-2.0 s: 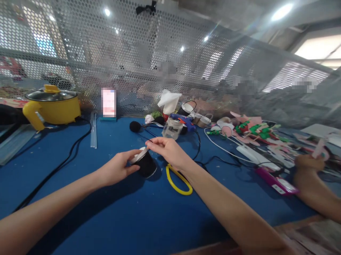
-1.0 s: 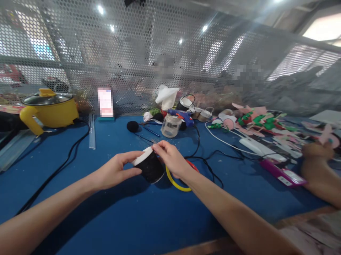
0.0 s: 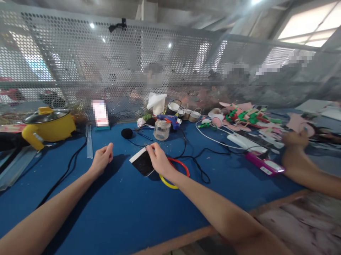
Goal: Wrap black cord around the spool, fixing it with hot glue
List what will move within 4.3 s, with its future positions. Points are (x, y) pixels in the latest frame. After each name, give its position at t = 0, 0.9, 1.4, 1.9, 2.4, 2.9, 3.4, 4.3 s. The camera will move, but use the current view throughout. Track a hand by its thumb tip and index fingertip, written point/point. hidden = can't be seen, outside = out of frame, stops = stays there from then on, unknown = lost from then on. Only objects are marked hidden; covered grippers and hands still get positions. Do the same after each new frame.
left hand: (115, 145)/(111, 157) (121, 149)/(122, 148) (131, 143)/(134, 145) (142, 162)/(138, 164) (141, 166)/(138, 167) (139, 161)/(137, 165) stops
right hand: (148, 145)/(149, 151) (143, 148)/(144, 153) (146, 147)/(145, 149) (144, 149)/(145, 151) (145, 151)/(146, 155) (144, 152)/(145, 155) (141, 149)/(142, 151) (169, 118)/(172, 122)

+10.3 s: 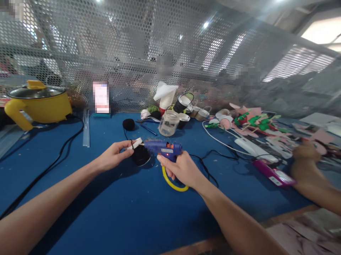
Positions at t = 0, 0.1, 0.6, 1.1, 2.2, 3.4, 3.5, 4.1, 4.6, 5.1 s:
blue hot glue gun: (166, 148) (166, 147) (166, 146) (166, 146) (166, 148) (165, 146) (165, 145) (169, 140) (179, 116) (175, 116)
left hand: (136, 149)/(134, 154) (136, 149)/(133, 154) (136, 149)/(131, 155) (135, 150)/(140, 147) (136, 150)/(139, 150) (136, 150)/(138, 150) (135, 150)/(138, 150) (133, 150)/(138, 147) (132, 150)/(126, 153) (133, 152)/(130, 154)
right hand: (158, 158)/(167, 170) (159, 156)/(166, 168) (159, 153)/(166, 166) (159, 154)/(165, 166) (159, 156)/(168, 169) (158, 154)/(165, 166) (158, 153)/(166, 167) (162, 148)/(166, 153) (174, 119)/(175, 125) (173, 113)/(174, 119)

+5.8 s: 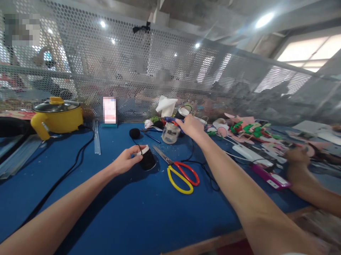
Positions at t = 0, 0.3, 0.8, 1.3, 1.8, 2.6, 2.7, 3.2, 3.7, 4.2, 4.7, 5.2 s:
white spool wrapped in black cord: (147, 158) (148, 160) (149, 160) (153, 163) (155, 162) (156, 160) (155, 162) (154, 163) (154, 164) (153, 166) (154, 164) (149, 160)
left hand: (143, 156)/(138, 158) (145, 157)/(143, 160) (146, 157)/(148, 157) (150, 158)/(154, 156) (149, 158)/(152, 158) (155, 165)/(157, 153) (156, 165)/(156, 155) (154, 162)/(153, 162) (154, 162)/(156, 158) (153, 159)/(152, 165) (152, 159)/(149, 163) (148, 157)/(143, 160)
right hand: (176, 121)/(180, 122) (137, 142)/(148, 153) (152, 141)/(150, 141) (161, 144)/(161, 147) (160, 146)/(161, 150) (162, 145)/(163, 152) (162, 147)/(162, 152) (157, 152)/(156, 156) (157, 152)/(156, 154) (154, 155)/(153, 156) (163, 145)/(160, 146) (175, 120)/(179, 125)

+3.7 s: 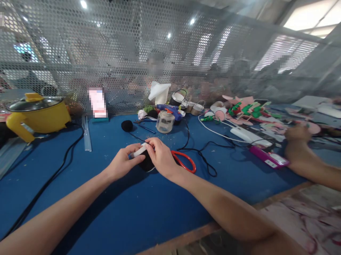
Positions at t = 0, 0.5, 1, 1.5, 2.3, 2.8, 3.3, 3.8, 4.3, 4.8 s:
white spool wrapped in black cord: (145, 158) (144, 160) (144, 158) (140, 154) stops
blue hot glue gun: (171, 111) (171, 111) (171, 111) (168, 110) (168, 114) (165, 140) (160, 149) (160, 150) (159, 153) (161, 148)
left hand: (145, 156)/(148, 151) (144, 153)/(143, 158) (142, 153)/(139, 157) (138, 151)/(133, 155) (137, 150)/(134, 153) (134, 150)/(135, 152) (135, 151)/(138, 150) (136, 150)/(139, 150) (135, 150)/(138, 150) (135, 151)/(136, 154)
right hand: (148, 145)/(147, 147) (144, 148)/(144, 149) (153, 136)/(151, 138) (167, 108)/(172, 113) (166, 124)/(163, 121) (158, 150)/(161, 155) (155, 158)/(161, 163) (156, 158)/(162, 163) (154, 159)/(161, 164) (156, 156)/(164, 163)

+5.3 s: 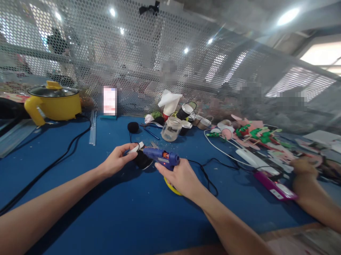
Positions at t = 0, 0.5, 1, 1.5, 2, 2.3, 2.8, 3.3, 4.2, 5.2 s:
blue hot glue gun: (163, 157) (165, 156) (167, 152) (163, 157) (167, 150) (167, 149) (167, 150) (167, 152) (168, 145) (178, 120)
right hand: (158, 163)/(165, 172) (158, 162)/(163, 170) (159, 159)/(165, 169) (156, 165)/(163, 172) (160, 158)/(166, 169) (160, 156)/(166, 167) (160, 158)/(166, 168) (160, 160)/(166, 169) (162, 154)/(166, 157) (182, 115)/(185, 123)

